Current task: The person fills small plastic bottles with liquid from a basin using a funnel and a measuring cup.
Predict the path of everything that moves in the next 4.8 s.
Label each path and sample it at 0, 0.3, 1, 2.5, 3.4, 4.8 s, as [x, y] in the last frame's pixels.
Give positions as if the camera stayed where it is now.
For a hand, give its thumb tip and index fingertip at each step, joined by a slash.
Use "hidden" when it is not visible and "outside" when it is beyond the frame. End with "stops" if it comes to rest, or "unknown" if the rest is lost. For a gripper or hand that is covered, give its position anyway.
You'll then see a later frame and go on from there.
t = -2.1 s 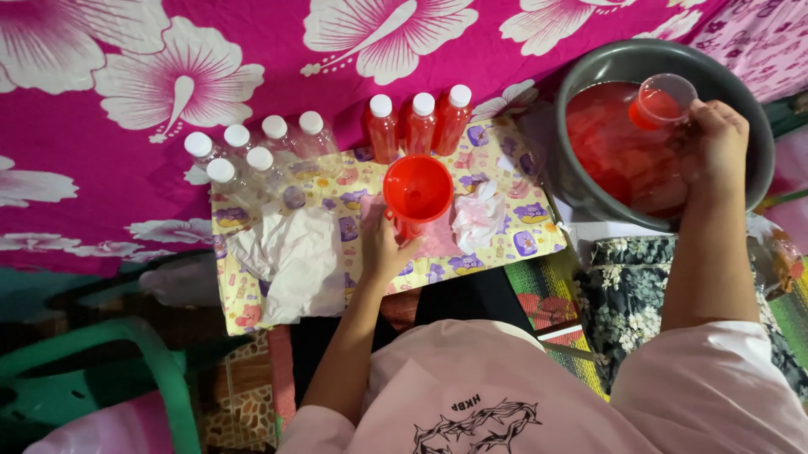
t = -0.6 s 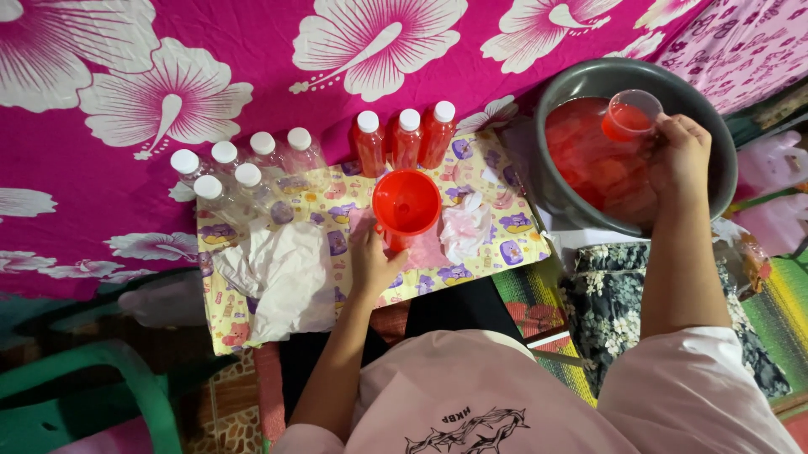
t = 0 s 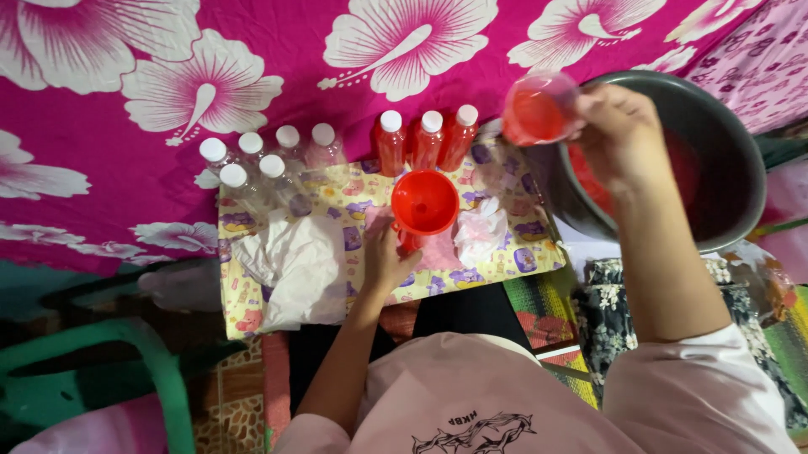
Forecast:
clear plastic measuring cup: [540, 108] [469, 131] [454, 136] [449, 147] stops
left hand: [419, 245]/[408, 232] [419, 245]/[410, 222] [422, 242]/[411, 215] stops
right hand: [576, 104]/[579, 122] [494, 118]/[495, 137] [481, 121]/[485, 144] [475, 129]/[486, 153] stops

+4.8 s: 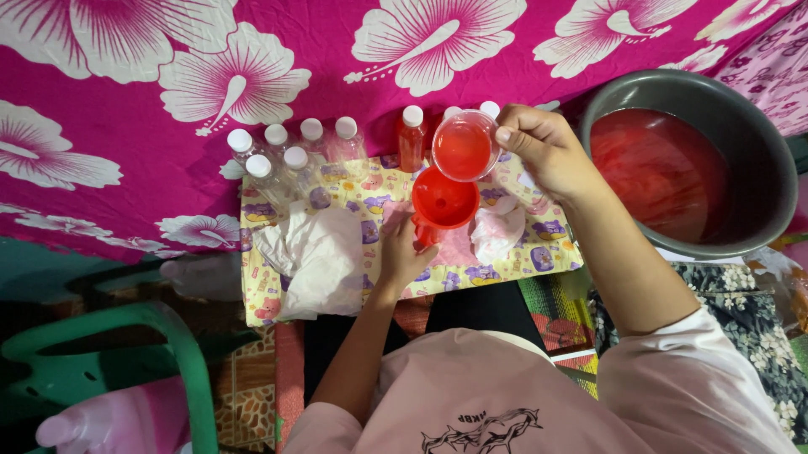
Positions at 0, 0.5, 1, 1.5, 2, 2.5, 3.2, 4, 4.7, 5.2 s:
right hand: [493, 132]/[502, 154] [491, 134]/[501, 155] [491, 134]/[502, 157] [492, 136]/[501, 157] [492, 138]/[502, 160] [490, 142]/[497, 161] stops

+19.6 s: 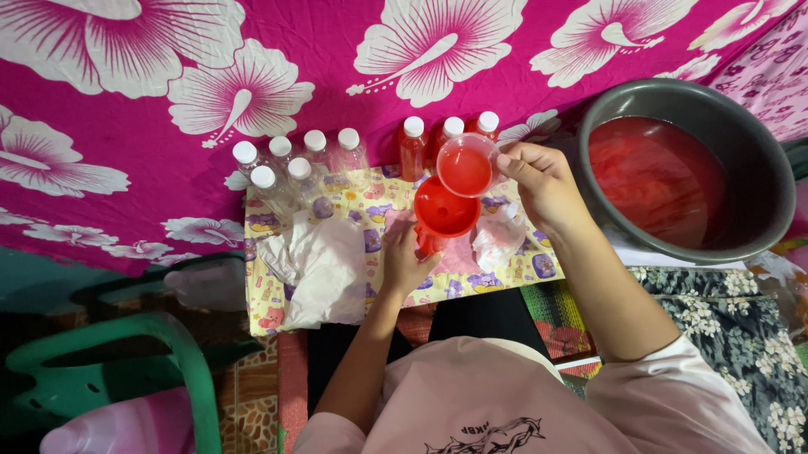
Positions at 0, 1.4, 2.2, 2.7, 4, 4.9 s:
right hand: [493, 155]/[494, 177] [482, 170]/[485, 188] [489, 164]/[491, 182] [493, 166]/[493, 183] [486, 163]/[487, 181] [485, 155]/[487, 176]

